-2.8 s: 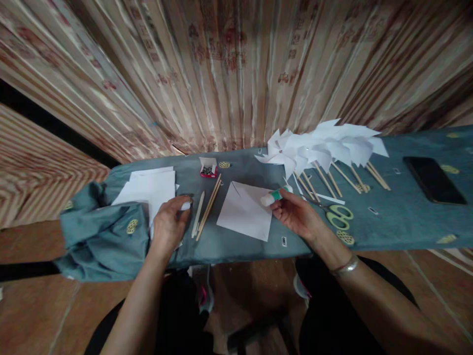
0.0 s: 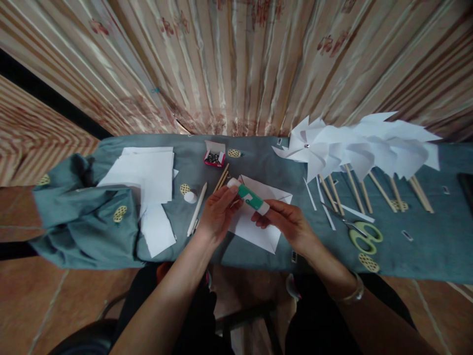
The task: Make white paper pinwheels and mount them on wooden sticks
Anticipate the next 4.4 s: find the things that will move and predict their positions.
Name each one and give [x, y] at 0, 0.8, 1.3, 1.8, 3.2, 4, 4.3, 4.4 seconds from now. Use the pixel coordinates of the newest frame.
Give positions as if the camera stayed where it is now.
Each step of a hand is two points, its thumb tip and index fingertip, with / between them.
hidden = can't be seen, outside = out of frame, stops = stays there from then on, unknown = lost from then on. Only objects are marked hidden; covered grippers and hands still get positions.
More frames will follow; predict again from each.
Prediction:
green and white glue stick: [249, 197] [248, 199] [248, 200] [269, 195] [268, 192] [260, 193] stops
left hand: [239, 187]/[240, 186] [241, 191]/[242, 186] [241, 189]/[244, 185] [259, 200]/[255, 189] [261, 243]/[265, 219] stops
right hand: [263, 210]/[254, 209] [258, 213]/[252, 209] [259, 214]/[252, 218] [279, 201]/[276, 198] [258, 200]/[266, 198] [252, 202]/[259, 199] [251, 205]/[258, 201] [251, 206]/[257, 201]

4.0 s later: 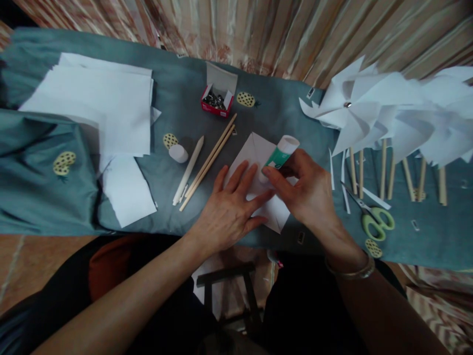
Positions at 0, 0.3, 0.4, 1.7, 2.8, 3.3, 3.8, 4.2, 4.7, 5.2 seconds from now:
green and white glue stick: [279, 158] [277, 159] [274, 160] [273, 180] [283, 180] [286, 173] [285, 166] [282, 164] [278, 163] [274, 167]
left hand: [265, 221]/[274, 194] [265, 222]/[272, 196] [264, 221]/[272, 196] [270, 231]/[270, 197] stops
right hand: [265, 169]/[274, 167] [263, 173]/[272, 169] [262, 175]/[270, 169] [267, 191]/[261, 179] [277, 190]/[271, 178] [276, 186]/[272, 174] [273, 181]/[274, 170] [270, 178]/[273, 170] [268, 178]/[270, 169] [265, 181]/[268, 175]

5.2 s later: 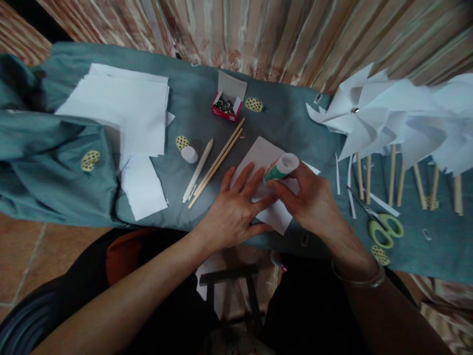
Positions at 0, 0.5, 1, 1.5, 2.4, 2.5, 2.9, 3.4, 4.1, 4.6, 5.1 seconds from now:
green and white glue stick: [280, 169] [278, 173] [280, 176] [284, 179] [286, 168] [284, 167] [315, 151] [311, 159] [293, 178] [288, 180] [267, 190]
white glue stick cap: [189, 155] [189, 155] [189, 155] [189, 155] [189, 155] [189, 155] [189, 155] [188, 156] [247, 176] [248, 178] [236, 193]
right hand: [271, 182]/[274, 177] [270, 186]/[270, 177] [273, 189]/[270, 177] [277, 191]/[276, 180] [278, 181]/[276, 169] [276, 181]/[277, 169] [306, 153]/[303, 153] [323, 149]/[307, 156] [303, 187]/[299, 170] [294, 187]/[292, 173] [263, 200]/[264, 187]

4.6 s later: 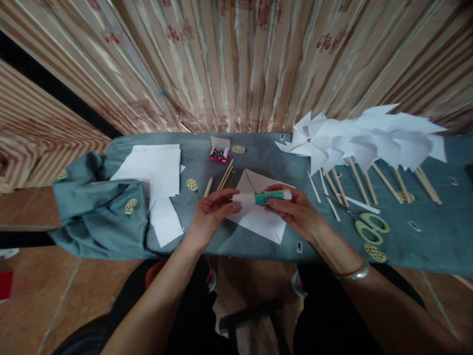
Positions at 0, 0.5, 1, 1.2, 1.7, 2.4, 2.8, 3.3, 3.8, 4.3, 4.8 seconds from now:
green and white glue stick: [268, 197] [256, 207] [204, 181] stops
white glue stick cap: [238, 200] [232, 213] [192, 191] stops
white paper square with diagonal slits: [259, 207] [259, 207] [259, 207] [259, 207] [260, 202] [260, 199] stops
left hand: [241, 205]/[238, 193] [248, 217]/[247, 204] [200, 191]/[198, 182] [238, 222]/[241, 206] [259, 233]/[263, 224] [259, 228]/[265, 217] [257, 225]/[262, 220] [256, 225]/[261, 219] stops
right hand: [268, 201]/[268, 192] [251, 214]/[252, 205] [281, 209]/[274, 205] [288, 226]/[272, 218] [287, 235]/[268, 218] [270, 216]/[267, 219] [268, 214]/[268, 217] [271, 215]/[268, 216] [272, 216]/[263, 210] [275, 214]/[261, 204] [266, 212]/[256, 204]

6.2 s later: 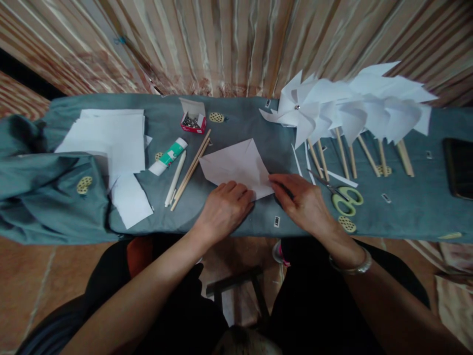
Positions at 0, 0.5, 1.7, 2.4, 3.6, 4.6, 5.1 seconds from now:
white paper square with diagonal slits: [239, 173] [258, 187] [256, 183] [256, 182] [250, 185] [254, 187] [253, 191]
left hand: [253, 203]/[251, 198] [249, 219]/[249, 218] [249, 220]/[258, 210] [250, 219]/[257, 210] [223, 191]/[231, 188] [251, 218]/[251, 218] [251, 225]/[254, 221]
right hand: [276, 186]/[266, 180] [278, 212]/[270, 203] [260, 195]/[259, 195] [261, 195]/[250, 190] [283, 184]/[271, 168] [287, 207]/[275, 195] [266, 200]/[265, 201]

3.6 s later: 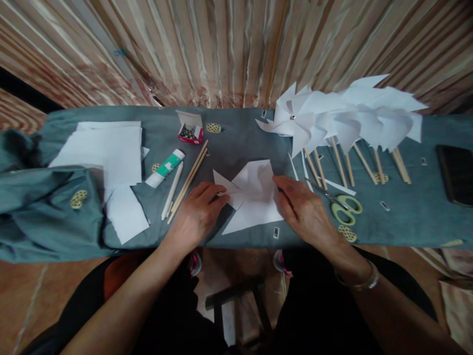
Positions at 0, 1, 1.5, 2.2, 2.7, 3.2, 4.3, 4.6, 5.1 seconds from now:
left hand: [221, 203]/[229, 200] [250, 230]/[250, 231] [249, 238]/[253, 233] [247, 240]/[255, 230] [248, 240]/[255, 230] [249, 240]/[256, 231] [250, 235]/[259, 225] [241, 230]/[251, 220] [222, 212]/[234, 205]
right hand: [281, 195]/[269, 179] [285, 219]/[273, 207] [265, 212]/[264, 213] [261, 207]/[259, 210] [260, 207]/[260, 210] [261, 208]/[257, 208] [262, 212]/[245, 206] [279, 194]/[265, 178] [279, 201]/[275, 200]

